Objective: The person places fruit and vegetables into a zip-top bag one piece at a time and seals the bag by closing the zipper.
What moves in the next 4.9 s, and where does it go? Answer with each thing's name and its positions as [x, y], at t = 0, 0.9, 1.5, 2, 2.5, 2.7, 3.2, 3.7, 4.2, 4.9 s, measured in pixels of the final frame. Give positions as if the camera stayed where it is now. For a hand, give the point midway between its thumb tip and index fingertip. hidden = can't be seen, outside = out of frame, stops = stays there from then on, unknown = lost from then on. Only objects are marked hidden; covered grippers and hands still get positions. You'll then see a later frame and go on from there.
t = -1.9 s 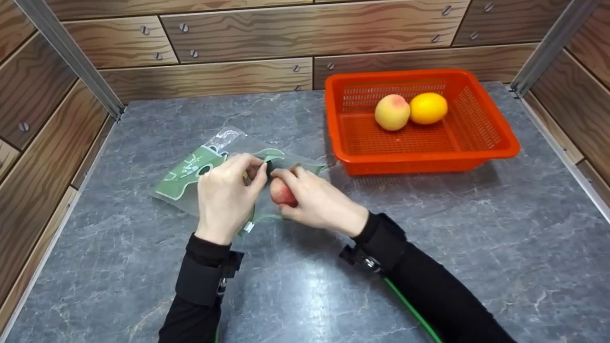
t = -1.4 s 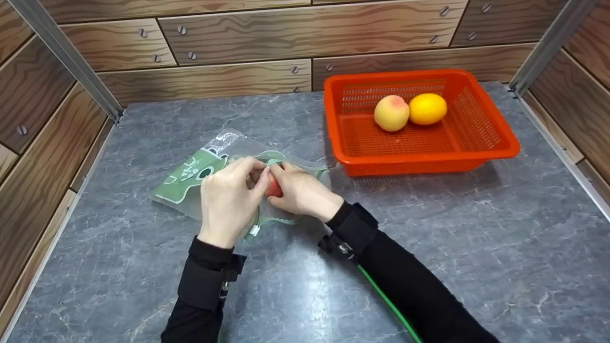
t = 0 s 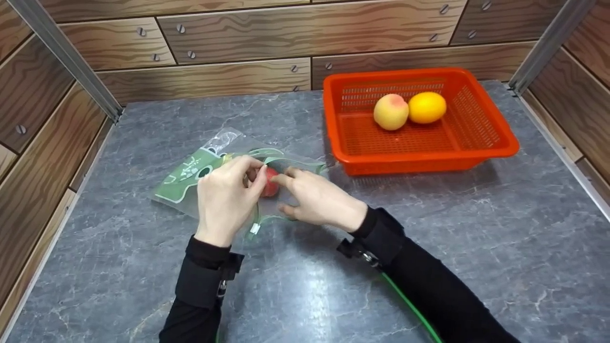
yellow-pink peach: [391, 111] [391, 111] [391, 111] [391, 111] [391, 111] [391, 111] [390, 111] [390, 113] [388, 120] [392, 92]
right hand: [286, 199] [348, 198] [373, 182] [404, 137] [405, 111] [399, 108] [390, 111] [388, 119] [385, 128] [390, 104]

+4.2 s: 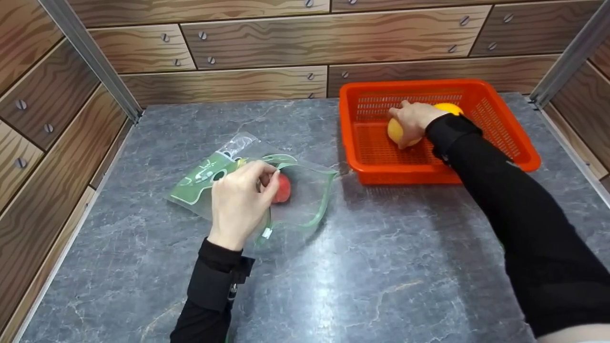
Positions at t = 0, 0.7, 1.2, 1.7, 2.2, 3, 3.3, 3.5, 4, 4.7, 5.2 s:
yellow-pink peach: [404, 131] [410, 103] [399, 102] [371, 146] [348, 173] [324, 200] [315, 205] [309, 203] [286, 194] [264, 184] [264, 185]
right hand: [400, 137] [407, 115] [397, 115] [368, 153] [345, 178] [324, 202] [318, 207] [312, 206] [293, 200] [277, 193] unknown

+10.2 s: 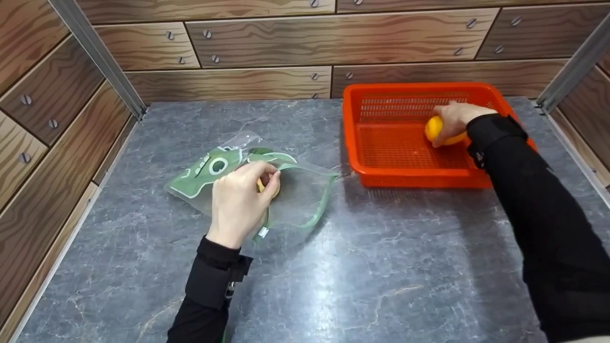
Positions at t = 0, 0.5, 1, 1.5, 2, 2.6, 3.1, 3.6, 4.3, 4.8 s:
orange-yellow lemon: [443, 131] [443, 125] [438, 105] [403, 121] [361, 159] [336, 185] [322, 200] [311, 206] [297, 195] [280, 195]
right hand: [439, 132] [439, 129] [434, 118] [404, 133] [360, 167] [337, 192] [323, 206] [312, 210] [299, 198] [286, 202]

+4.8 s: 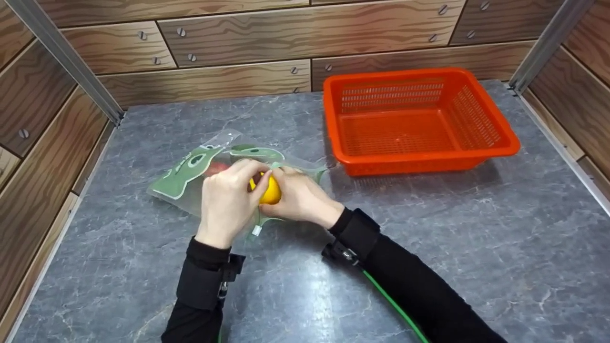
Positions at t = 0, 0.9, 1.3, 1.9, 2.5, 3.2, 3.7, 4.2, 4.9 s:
clear zip-top bag with green print: [236, 181] [234, 179] [234, 180] [236, 180] [237, 180] [251, 182] [269, 177] [285, 171] [292, 174]
yellow-pink peach: [251, 182] [251, 182] [251, 182] [251, 182] [251, 182] [262, 174] [271, 168] [275, 162] [282, 176]
orange-yellow lemon: [267, 189] [264, 187] [265, 191] [266, 190] [266, 190] [267, 201] [289, 197] [274, 192] [257, 199]
dark green avocado: hidden hidden hidden hidden hidden [254, 145] [269, 144] [283, 151] [306, 161]
left hand: [279, 176] [271, 172] [266, 171] [269, 173] [271, 173] [279, 182] [292, 222] [263, 182] [243, 161]
right hand: [274, 197] [270, 192] [276, 198] [325, 179] [320, 186] [340, 166] [358, 156] [368, 152] [386, 160]

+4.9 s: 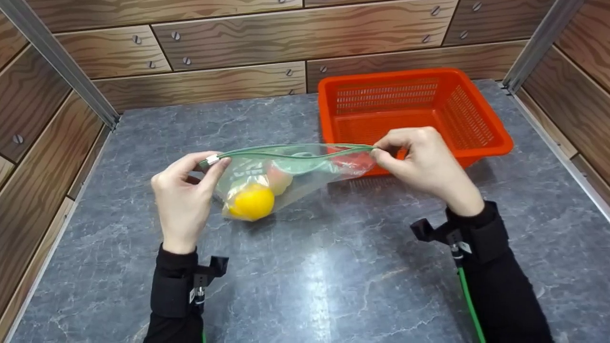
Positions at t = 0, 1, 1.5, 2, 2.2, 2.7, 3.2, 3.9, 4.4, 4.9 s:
clear zip-top bag with green print: [286, 176] [289, 185] [288, 185] [289, 187] [287, 188] [287, 189] [284, 188] stops
yellow-pink peach: [276, 178] [279, 176] [275, 177] hidden hidden hidden hidden [270, 188] stops
orange-yellow lemon: [252, 202] [260, 211] [259, 209] [259, 211] [259, 212] [259, 212] [257, 211] stops
left hand: [237, 163] [265, 182] [255, 175] [259, 176] [263, 178] [262, 176] [241, 165] [226, 163] stops
right hand: [380, 161] [306, 179] [309, 175] [277, 174] [273, 176] [276, 177] [283, 178] [302, 175] [319, 173] [337, 171]

